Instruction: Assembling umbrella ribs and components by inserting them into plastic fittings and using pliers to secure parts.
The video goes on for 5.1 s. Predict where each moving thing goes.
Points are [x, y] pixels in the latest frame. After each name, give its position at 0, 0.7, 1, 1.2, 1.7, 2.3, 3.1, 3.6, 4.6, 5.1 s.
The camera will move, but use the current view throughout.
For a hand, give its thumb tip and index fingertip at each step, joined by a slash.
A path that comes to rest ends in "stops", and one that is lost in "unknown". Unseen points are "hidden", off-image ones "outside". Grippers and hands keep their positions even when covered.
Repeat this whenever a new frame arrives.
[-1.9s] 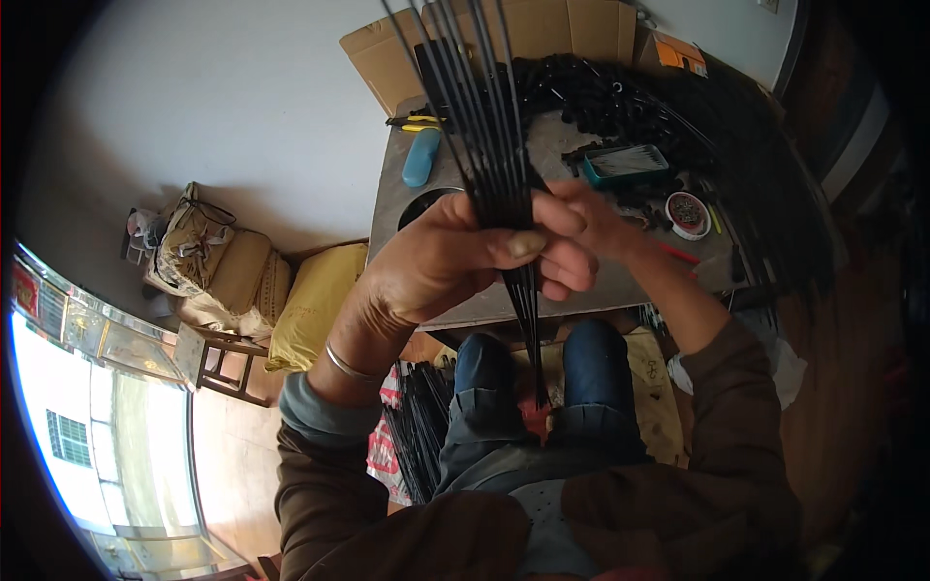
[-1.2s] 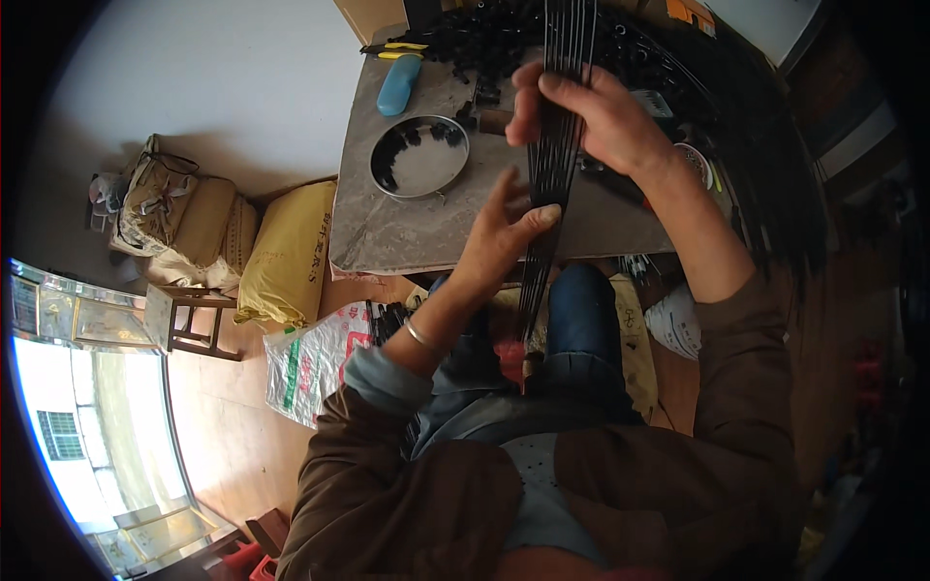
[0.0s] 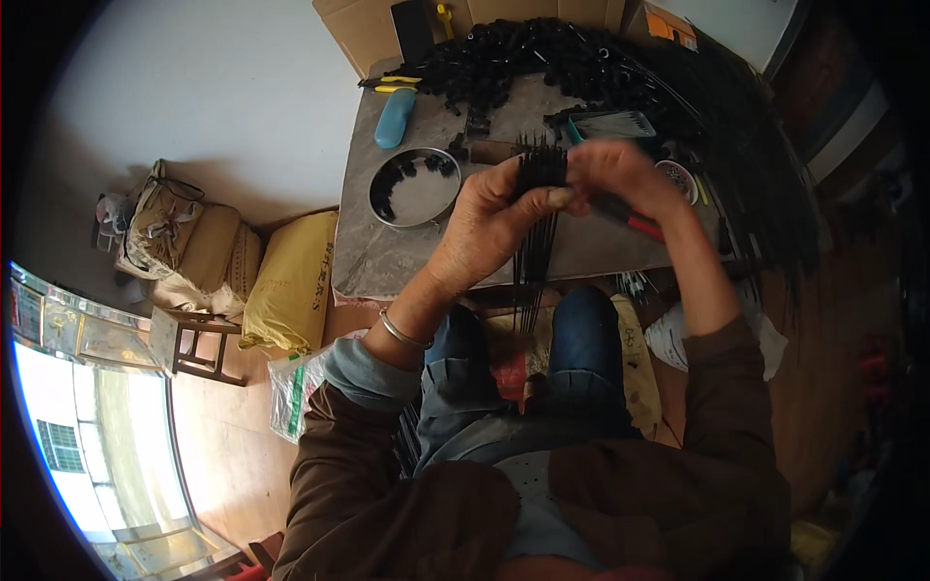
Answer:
bundle of black umbrella ribs: [539, 218] [552, 216] [553, 221] [552, 222] [553, 229] [553, 238] [548, 238] [554, 235] [531, 252] [529, 252]
thin metal wire: hidden hidden [589, 146] [585, 149] [583, 152] [589, 161] hidden hidden hidden [649, 142]
left hand: [568, 196]/[579, 173] [575, 191]/[585, 174] [575, 186]/[585, 170] [575, 187]/[586, 172] [580, 190]/[589, 174] [591, 206]/[596, 185] [580, 221]/[559, 194] [576, 279]/[570, 211] [549, 291]/[533, 212] [548, 297]/[536, 213]
right hand: [584, 176]/[571, 170] [622, 84]/[620, 84] [610, 149]/[605, 138] [613, 151]/[597, 138] [602, 151]/[596, 138] [600, 165]/[601, 150] [564, 181]/[584, 154] [534, 162]/[560, 154] [603, 100]/[602, 98] [549, 140]/[544, 135]

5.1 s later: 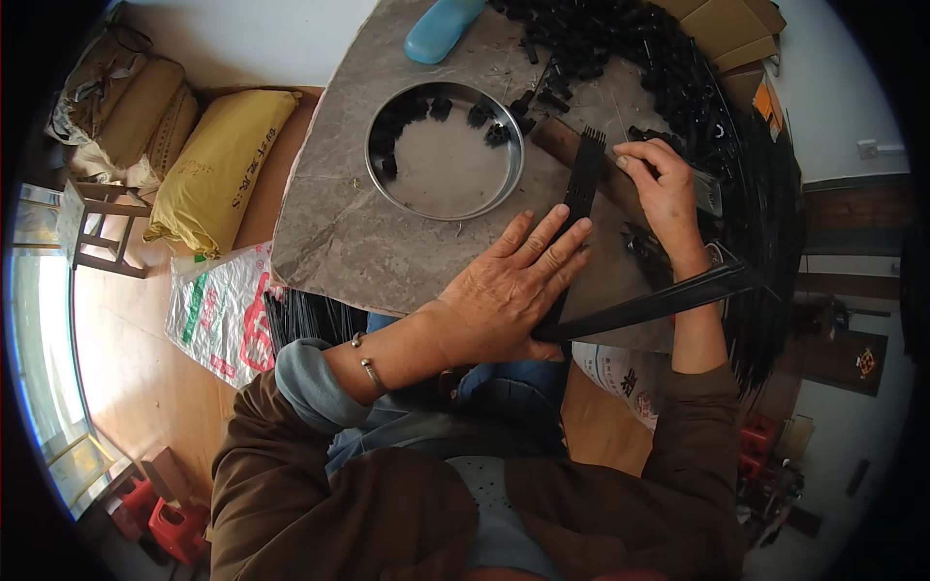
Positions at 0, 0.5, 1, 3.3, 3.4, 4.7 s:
thin metal wire: [754, 277] [726, 300] [744, 310] hidden hidden [727, 212]
thin metal wire: [612, 157] [685, 167] [605, 150] [600, 135] [600, 135] hidden
right hand: [626, 160]/[624, 150] [696, 172]/[705, 174] [621, 156]/[618, 150] [616, 140]/[610, 128] [619, 141]/[613, 128] [645, 134]/[644, 127]

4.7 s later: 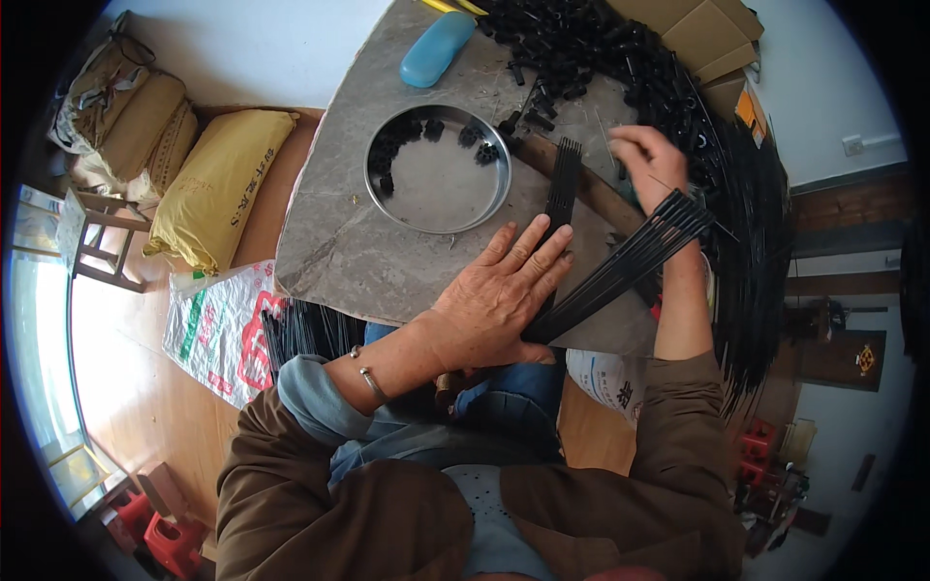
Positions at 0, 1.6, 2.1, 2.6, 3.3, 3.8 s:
thin metal wire: [703, 212] [719, 303] hidden hidden hidden hidden
right hand: [623, 145]/[622, 138] [590, 157]/[583, 152] [589, 156]/[583, 152] [590, 157]/[581, 152] [594, 159]/[590, 151] [587, 155]/[585, 146]

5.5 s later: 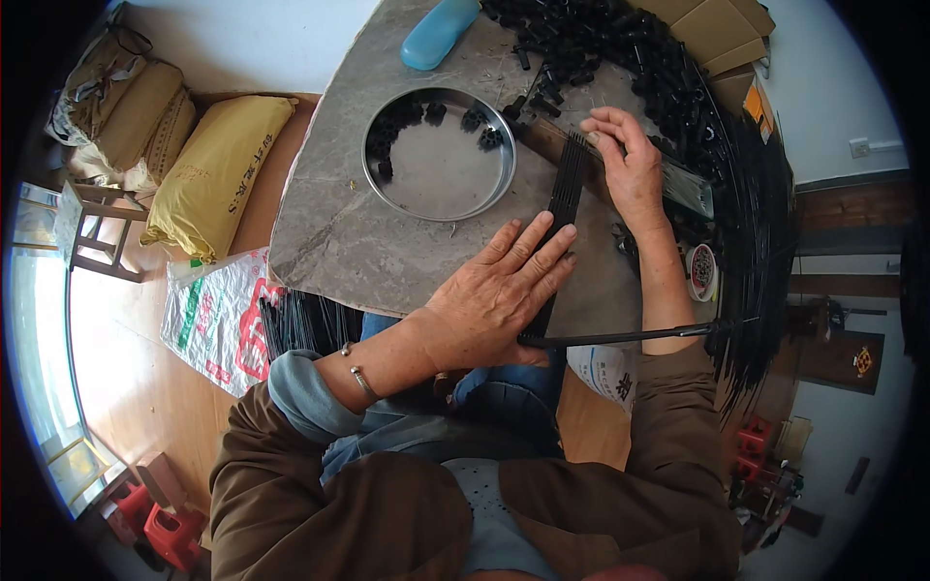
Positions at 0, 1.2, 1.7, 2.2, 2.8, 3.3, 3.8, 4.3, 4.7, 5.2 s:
bundle of black umbrella ribs: hidden [536, 311] [543, 428] [482, 426] [556, 300] [498, 356] [553, 445] [516, 458] [523, 447] [525, 441]
thin metal wire: [577, 138] hidden hidden hidden hidden hidden hidden [545, 380] [553, 376] [562, 372]
right hand: [598, 135]/[598, 116] [573, 205]/[551, 181] [513, 462]/[492, 453] [497, 449]/[496, 433] [466, 391]/[453, 358] [449, 429]/[443, 415] [700, 382]/[652, 319] [608, 395]/[603, 376] [620, 384]/[600, 362] [529, 415]/[505, 392]

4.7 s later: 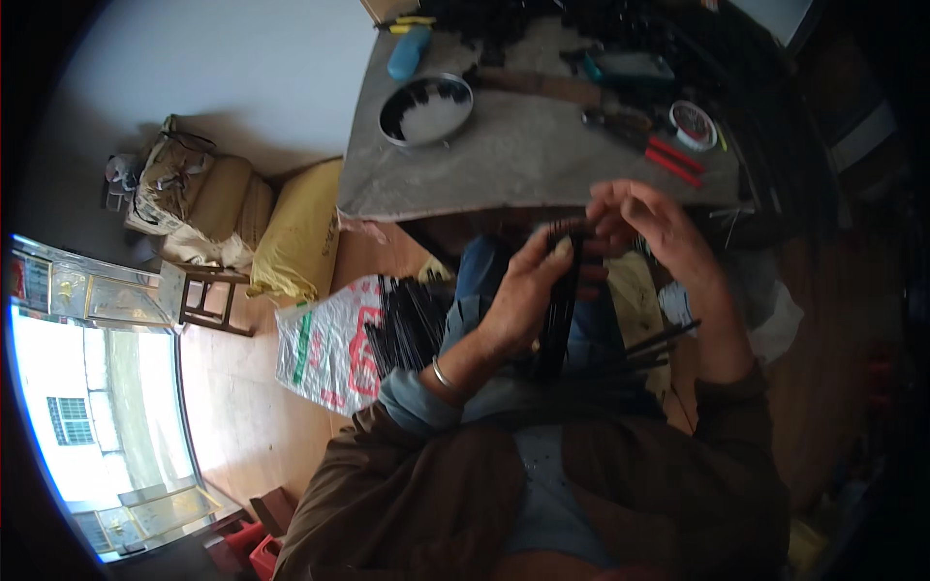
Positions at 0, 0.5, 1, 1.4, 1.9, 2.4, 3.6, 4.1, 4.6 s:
bundle of black umbrella ribs: [559, 305] [568, 309] [592, 270] [597, 273] [591, 278] [570, 292] [529, 319] stops
thin metal wire: [573, 238] [584, 240] hidden hidden hidden hidden [543, 240] stops
thin metal wire: [564, 228] [579, 231] hidden hidden hidden hidden [541, 228] stops
black plastic tubular fitting: hidden hidden hidden hidden [527, 28] [507, 182] [467, 198] stops
left hand: [568, 244]/[584, 224] [566, 237]/[580, 207] [582, 16]/[567, 9] [563, 17]/[555, 17] [530, 38]/[519, 28] [533, 213]/[540, 206] [507, 201]/[511, 200] stops
right hand: [616, 206]/[603, 206] [560, 276]/[535, 264] [585, 257]/[568, 241] [586, 259]/[571, 249] [582, 263]/[563, 253] [571, 248]/[550, 243] [521, 264]/[510, 269] unknown

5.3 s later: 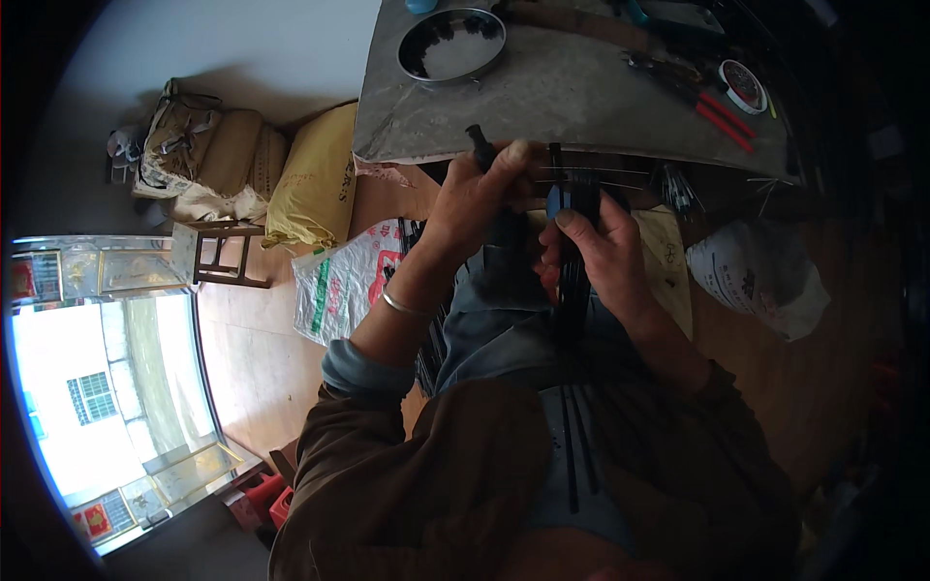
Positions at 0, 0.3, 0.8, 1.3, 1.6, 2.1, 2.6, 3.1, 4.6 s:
thin metal wire: [593, 184] [593, 182] [580, 180] [577, 185] [576, 188] [573, 193] hidden hidden hidden
thin metal wire: [593, 170] [590, 167] [578, 172] [573, 177] [574, 181] [576, 183] hidden hidden hidden
black plastic tubular fitting: [482, 148] [507, 167] [505, 173] [505, 182] [505, 190] [505, 190] [547, 131] [561, 116] [553, 131]
left hand: [529, 147]/[543, 152] [553, 190]/[547, 177] [548, 193]/[549, 177] [545, 193]/[546, 178] [548, 202]/[549, 186] [547, 206]/[548, 193] [522, 73]/[581, 131] [560, 117]/[579, 117] [554, 139]/[575, 127]
right hand: [563, 211]/[555, 211] [557, 216]/[557, 211] [557, 222]/[547, 224] [562, 226]/[549, 234] [560, 229]/[552, 244] [555, 231]/[554, 216] [556, 219]/[554, 186] [564, 211]/[565, 204] [563, 208]/[564, 201]

